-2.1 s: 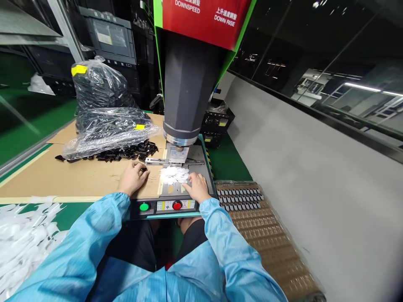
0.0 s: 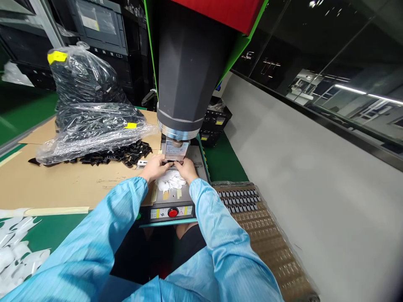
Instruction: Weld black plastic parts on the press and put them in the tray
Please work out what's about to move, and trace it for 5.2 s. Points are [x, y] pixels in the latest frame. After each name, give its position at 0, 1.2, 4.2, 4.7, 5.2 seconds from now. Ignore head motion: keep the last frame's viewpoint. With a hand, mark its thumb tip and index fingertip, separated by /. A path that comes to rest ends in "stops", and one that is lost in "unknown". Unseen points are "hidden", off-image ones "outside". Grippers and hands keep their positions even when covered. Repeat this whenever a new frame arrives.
black plastic part: [170, 163] [164, 214] hidden hidden hidden
black plastic part: [175, 163] [179, 213] hidden [259, 206] [232, 211]
left hand: [175, 164]/[173, 161] [163, 213]/[166, 208] unknown
right hand: [174, 162]/[175, 162] [180, 212]/[180, 201] [260, 212]/[262, 211] [256, 204]/[255, 201] [231, 217]/[227, 217]

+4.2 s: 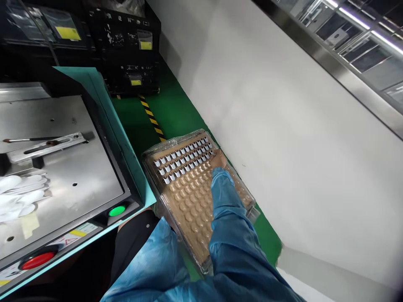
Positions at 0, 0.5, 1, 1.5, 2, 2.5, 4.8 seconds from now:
black plastic part: hidden hidden hidden hidden hidden outside [213, 154]
black plastic part: hidden [206, 158] [125, 220] outside outside outside [211, 157]
right hand: [214, 157]/[215, 156] [205, 155]/[203, 151] [140, 221]/[122, 233] outside outside outside [213, 156]/[215, 153]

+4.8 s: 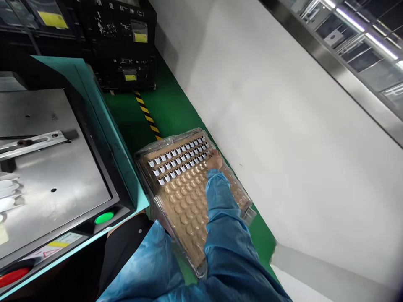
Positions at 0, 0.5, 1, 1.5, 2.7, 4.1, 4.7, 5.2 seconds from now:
right hand: [210, 156]/[212, 153] [213, 154]/[213, 150] [207, 150]/[207, 146] [32, 203]/[4, 201] [34, 180]/[33, 181] outside [3, 172]/outside [10, 166]/[9, 162]

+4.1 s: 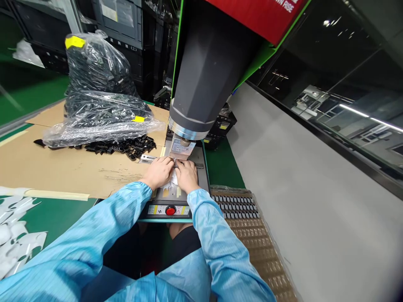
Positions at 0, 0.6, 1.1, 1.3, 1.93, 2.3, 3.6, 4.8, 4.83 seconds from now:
bunch of black plastic parts: [136, 146] [136, 146] [135, 146] [138, 144] [113, 157] [112, 162] [106, 156] stops
left hand: [171, 168]/[173, 166] [172, 170]/[174, 163] [156, 148]/[158, 144] [157, 147]/[158, 144] [139, 162]/[139, 158] [123, 155]/[125, 151] [127, 180]/[136, 179] [151, 174]/[153, 170] [154, 171]/[156, 167]
right hand: [176, 169]/[175, 161] [191, 175]/[188, 171] [191, 174]/[188, 172] [191, 174]/[188, 172] [189, 174]/[187, 172] [190, 174]/[188, 171] [139, 173]/[137, 169] [178, 166]/[177, 161] [178, 167]/[177, 161]

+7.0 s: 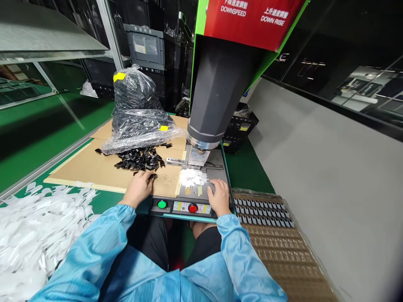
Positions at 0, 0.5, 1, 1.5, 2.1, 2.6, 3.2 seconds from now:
black plastic part: hidden hidden [193, 164] [190, 167] [189, 201] [188, 204] [186, 207]
black plastic part: hidden hidden [198, 164] [203, 169] [195, 203] [200, 200] [198, 207]
left hand: [153, 179]/[154, 174] [154, 179]/[155, 180] [192, 168]/[191, 163] [194, 171]/[191, 167] [191, 208]/[188, 199] [187, 204]/[187, 199] [185, 204]/[191, 201]
right hand: [210, 187]/[209, 182] [212, 184]/[210, 180] [198, 167]/[201, 163] [201, 172]/[202, 167] [193, 208]/[195, 197] [198, 204]/[201, 195] [200, 208]/[198, 198]

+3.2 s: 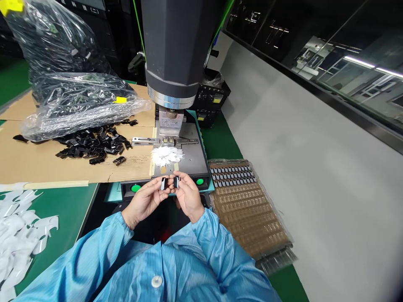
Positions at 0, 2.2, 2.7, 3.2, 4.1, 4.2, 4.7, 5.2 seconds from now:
black plastic part: [176, 181] [255, 187] [256, 183] hidden hidden hidden hidden hidden
small white piece: hidden hidden hidden hidden [187, 157] [185, 159] [173, 166] [173, 163]
right hand: [179, 181]/[176, 173] [258, 191]/[258, 187] [253, 183]/[253, 180] [190, 163]/[187, 159] [190, 159]/[188, 160] [188, 161]/[186, 162] [172, 171]/[171, 168] [172, 165]/[172, 166]

